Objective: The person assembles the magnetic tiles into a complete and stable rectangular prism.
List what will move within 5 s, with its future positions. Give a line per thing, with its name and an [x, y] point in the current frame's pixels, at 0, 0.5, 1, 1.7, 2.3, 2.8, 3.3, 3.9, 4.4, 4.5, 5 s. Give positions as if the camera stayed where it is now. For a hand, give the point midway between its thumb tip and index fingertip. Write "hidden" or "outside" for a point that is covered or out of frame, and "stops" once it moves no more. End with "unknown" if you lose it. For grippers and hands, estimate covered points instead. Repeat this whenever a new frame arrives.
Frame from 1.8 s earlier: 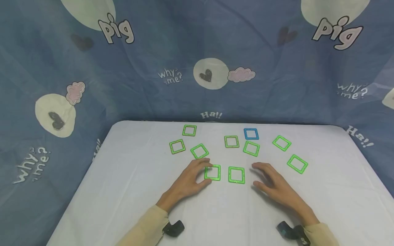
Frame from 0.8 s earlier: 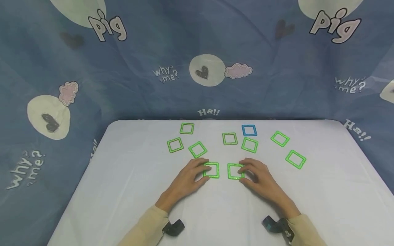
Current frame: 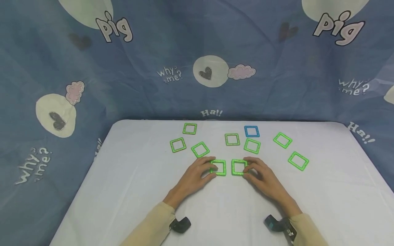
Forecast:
left hand: [211, 172] [214, 171] [216, 171] [216, 173] [216, 173] [217, 171] [212, 161] [200, 146] stops

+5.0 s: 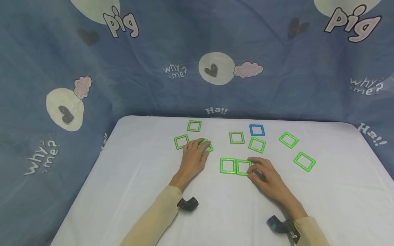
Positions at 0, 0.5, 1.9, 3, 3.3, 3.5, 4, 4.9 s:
green square magnetic tile: [204, 147] [205, 143] [215, 152] [219, 161] stops
left hand: [203, 145] [205, 143] [213, 155] [216, 163] [217, 164] [217, 164] [215, 159] [214, 159]

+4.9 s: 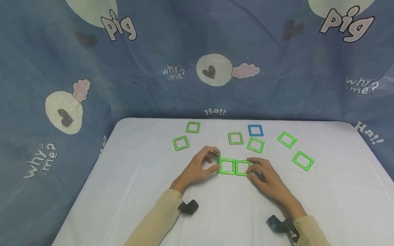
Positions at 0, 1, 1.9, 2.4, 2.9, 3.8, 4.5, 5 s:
left hand: [213, 159] [216, 172] stops
right hand: [241, 175] [241, 175] [241, 174] [246, 168] [266, 161] [296, 158] [291, 161] [291, 161]

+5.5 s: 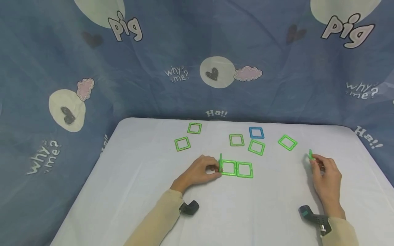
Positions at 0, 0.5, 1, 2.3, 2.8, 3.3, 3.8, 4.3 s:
green square magnetic tile: [311, 158] [315, 158] [309, 158] [274, 157] [268, 157] [262, 156] [256, 156] [250, 155]
right hand: [306, 158] [319, 160] [312, 161] [275, 159] [269, 158] [262, 157] [257, 156] [251, 155]

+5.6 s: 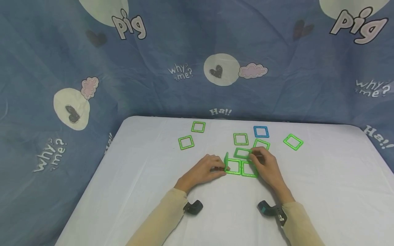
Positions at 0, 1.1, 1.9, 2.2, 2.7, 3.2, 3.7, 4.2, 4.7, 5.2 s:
green square magnetic tile: [243, 154] [236, 154] stops
right hand: [243, 153] [236, 153] [234, 154] [235, 155] [234, 155] [234, 154] [233, 155] [236, 153] [244, 150] [254, 148]

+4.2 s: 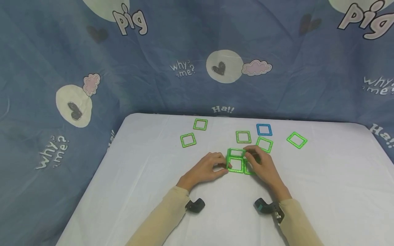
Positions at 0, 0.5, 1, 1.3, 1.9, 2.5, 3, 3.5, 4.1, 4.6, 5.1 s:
green square magnetic tile: [265, 145] [265, 145] [265, 145] [264, 144] [263, 146] [262, 145] [260, 147] [259, 148] [258, 150] [257, 151] [256, 153]
right hand: [238, 151] [246, 148] [257, 146] [259, 147] [258, 149] [259, 149] [260, 146] [259, 146] [259, 147] [257, 148] [256, 150]

